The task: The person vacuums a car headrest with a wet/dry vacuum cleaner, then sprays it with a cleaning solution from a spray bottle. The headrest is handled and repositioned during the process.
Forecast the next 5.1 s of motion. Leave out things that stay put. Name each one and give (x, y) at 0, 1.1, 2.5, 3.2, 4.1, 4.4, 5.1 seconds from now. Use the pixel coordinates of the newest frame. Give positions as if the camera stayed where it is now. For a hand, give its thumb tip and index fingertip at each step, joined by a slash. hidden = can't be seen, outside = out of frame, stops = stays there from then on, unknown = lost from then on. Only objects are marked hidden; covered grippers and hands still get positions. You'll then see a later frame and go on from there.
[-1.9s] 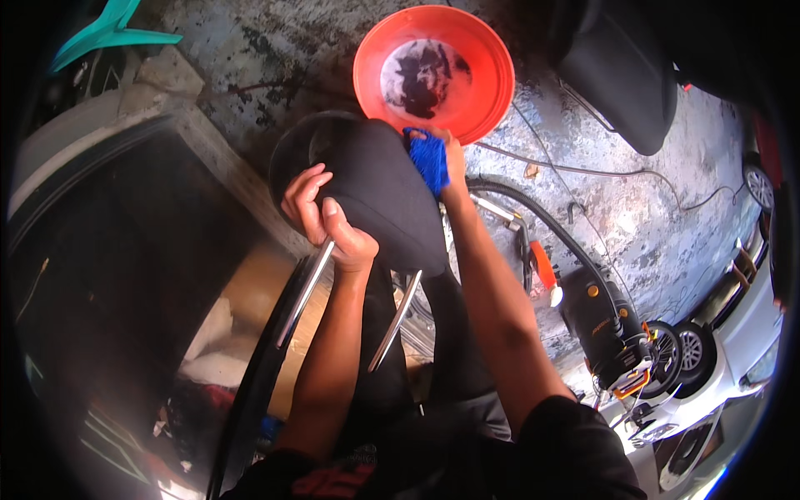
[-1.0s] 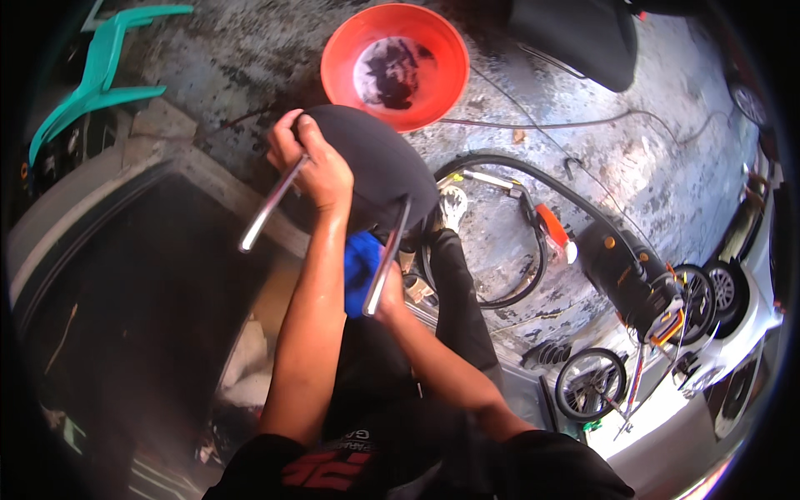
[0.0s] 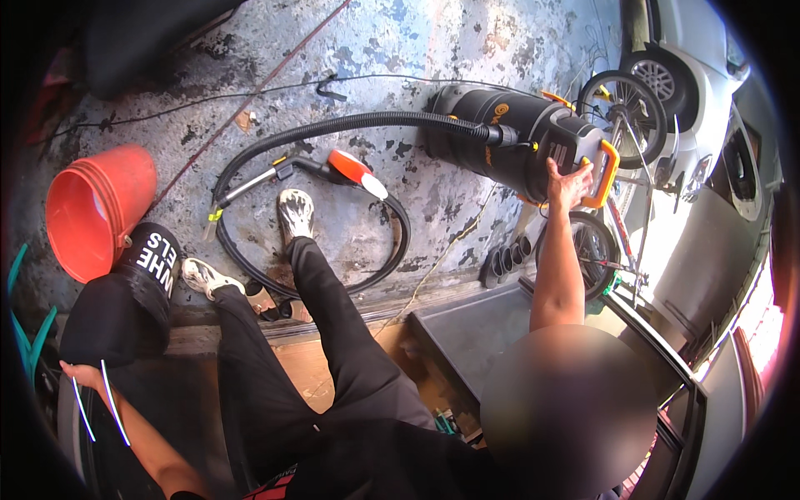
black car headrest: (110, 325) (96, 342) (82, 334) (106, 321) (94, 309) (97, 316) (97, 343)
metal vacuum wand with clear nozzle and hose: (254, 182) (253, 183) (68, 373) (112, 396) (148, 399) (87, 390) (82, 333)
left hand: (61, 359)/(67, 348) (51, 379)/(54, 368) (47, 318)/(45, 298) (44, 279)/(51, 269) (45, 287)/(50, 275) (48, 304)/(49, 291) (58, 350)/(59, 334)
right hand: (551, 160)/(592, 162) (295, 179)/(282, 156) (154, 421)/(136, 372) (226, 423)/(168, 402) (279, 441)/(256, 388) (179, 428)/(163, 355) (110, 337)/(119, 294)

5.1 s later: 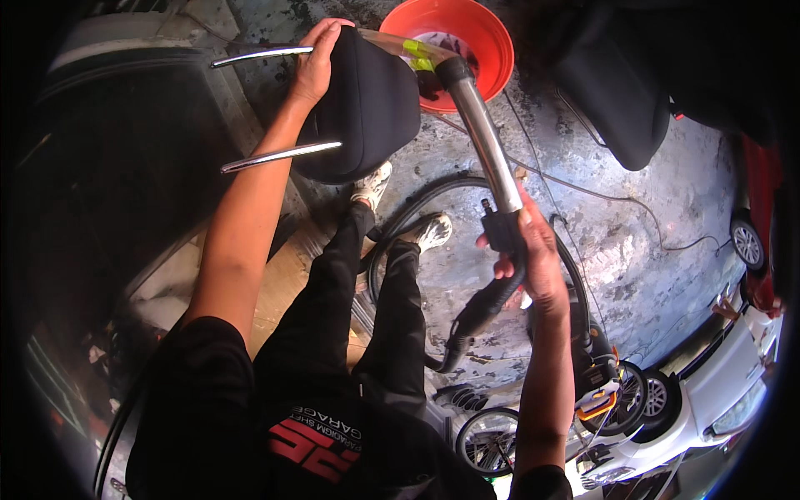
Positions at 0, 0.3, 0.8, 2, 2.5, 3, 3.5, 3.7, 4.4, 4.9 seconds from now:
black car headrest: (366, 106) (353, 102) (356, 84) (366, 88) (366, 76) (372, 70) (365, 90) (365, 93) (370, 85) (373, 64)
metal vacuum wand with clear nozzle and hose: (482, 137) (461, 169) (445, 222) (454, 123) (447, 187) (429, 217) (493, 177) (470, 133) (443, 189) (429, 232)
left hand: (336, 25)/(353, 28) (324, 24)/(341, 27) (324, 18)/(339, 13) (340, 8)/(351, 12) outside/(345, 9) outside/(350, 6) (365, 12)/(364, 17) (371, 23)/(369, 27) (381, 29)/(377, 34) (375, 26)/(370, 32)
right hand: (531, 215)/(513, 190) (491, 249)/(475, 230) (462, 296)/(458, 270) (483, 215)/(487, 183) (454, 293)/(469, 257) (438, 330)/(459, 298) (517, 314)/(551, 279) (469, 243)/(512, 198) (430, 277)/(467, 240) (420, 307)/(454, 276)

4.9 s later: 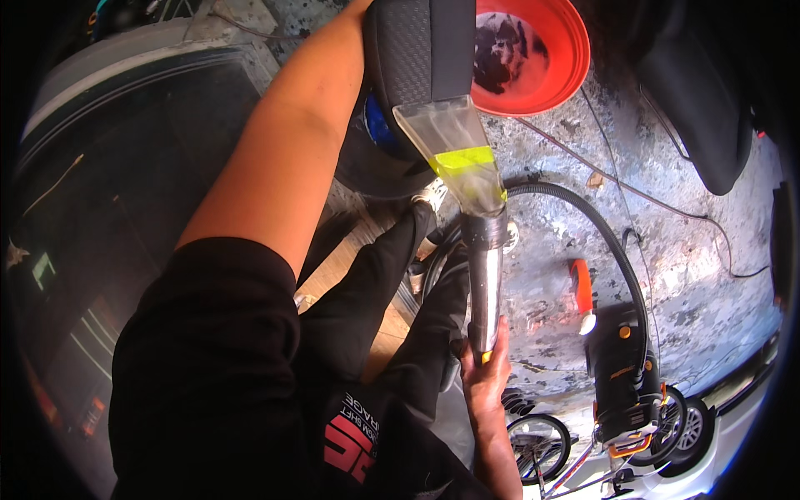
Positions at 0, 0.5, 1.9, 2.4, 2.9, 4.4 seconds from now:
black car headrest: (422, 52) (436, 75) (468, 106) (460, 97) (466, 93) (482, 92)
metal vacuum wand with clear nozzle and hose: (485, 262) (526, 308) (547, 232) (521, 275) (529, 330) (525, 330)
left hand: (417, 8)/(413, 14) outside/(405, 2) (425, 29)/(419, 29) (412, 23)/(409, 25) (410, 32)/(406, 29) (418, 23)/(413, 22)
right hand: (465, 345)/(506, 319) (491, 396)/(531, 378) (511, 331)/(554, 303) (497, 346)/(529, 328) (497, 410)/(529, 401) (487, 413)/(515, 406)

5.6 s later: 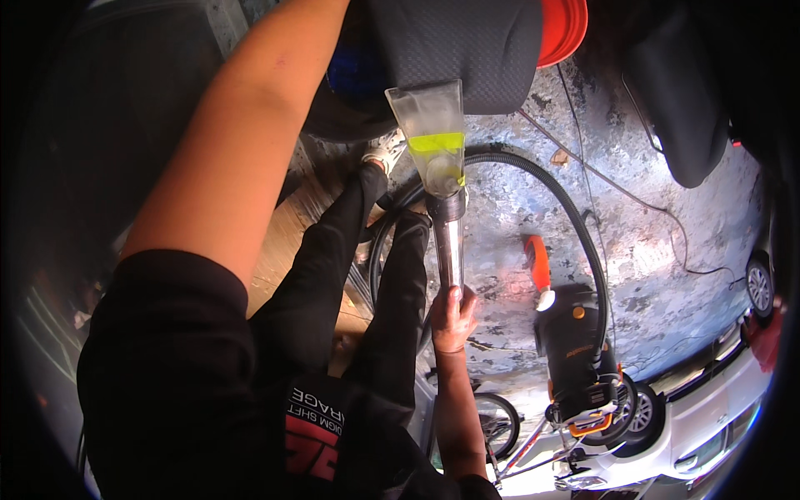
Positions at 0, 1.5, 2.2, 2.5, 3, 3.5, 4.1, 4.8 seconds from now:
black car headrest: (456, 52) (422, 35) (430, 28) (427, 30) (421, 38) (414, 33) (423, 32) (406, 20)
metal vacuum wand with clear nozzle and hose: (448, 231) (457, 210) (443, 212) (433, 209) (498, 255) (503, 237) (539, 195) (568, 251)
right hand: (445, 294)/(454, 286) (440, 255)/(464, 246) (444, 269)/(453, 261) (435, 258)/(440, 252) (466, 325)/(497, 318) (471, 309)/(503, 294) (516, 292)/(552, 266) (522, 365)/(563, 344)

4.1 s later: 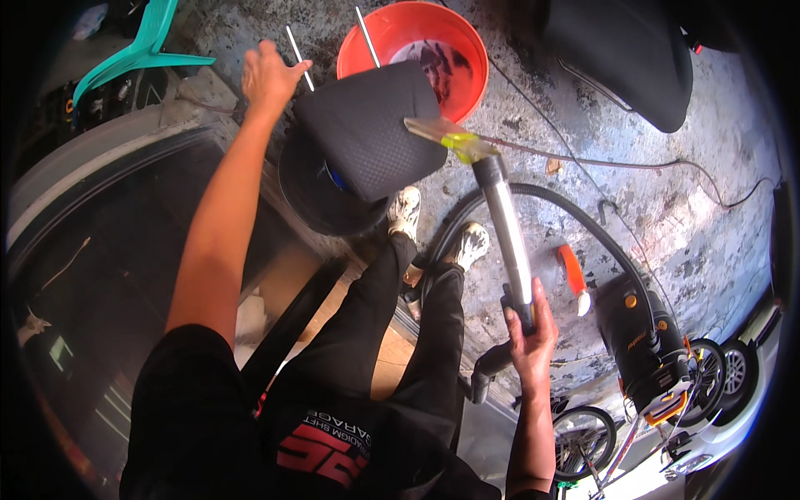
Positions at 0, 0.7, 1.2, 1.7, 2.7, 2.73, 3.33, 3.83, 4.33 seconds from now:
black car headrest: (372, 127) (342, 143) (377, 108) (316, 123) (363, 88) (363, 90) (366, 90) (334, 96) (321, 110)
metal vacuum wand with clear nozzle and hose: (504, 225) (538, 265) (460, 200) (529, 239) (448, 210) (449, 210) (467, 264) (444, 133) (447, 236)
left hand: (319, 58)/(283, 55) (319, 0)/(321, 29) (279, 8)/(283, 28) (218, 45)/(228, 71) outside outside outside outside/(256, 18) (238, 14)/(237, 42)
right hand: (509, 313)/(534, 281) (523, 373)/(556, 347) (492, 331)/(508, 302) (527, 370)/(573, 344) (460, 309)/(452, 286) (460, 312)/(452, 289) (473, 344)/(476, 326) (469, 257)/(493, 204) (466, 327)/(478, 290)

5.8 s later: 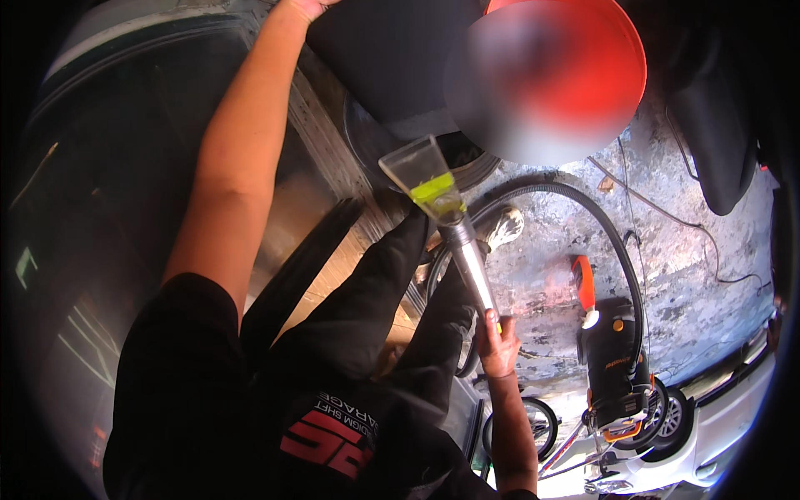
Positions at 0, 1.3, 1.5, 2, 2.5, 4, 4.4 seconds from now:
black car headrest: (390, 62) (417, 70) (425, 66) (420, 80) (429, 62) (415, 67) (416, 68)
metal vacuum wand with clear nozzle and hose: (468, 256) (407, 65) (522, 91) (503, 130) (506, 219) (538, 199) (532, 230)
left hand: outside (362, 7)/(358, 13) outside outside outside outside outside
right hand: (482, 323)/(487, 307) (482, 147)/(447, 145) (581, 216)/(531, 214) (516, 179)/(505, 206) (513, 291)/(501, 289) (562, 247)/(527, 252) (553, 283)/(527, 286)

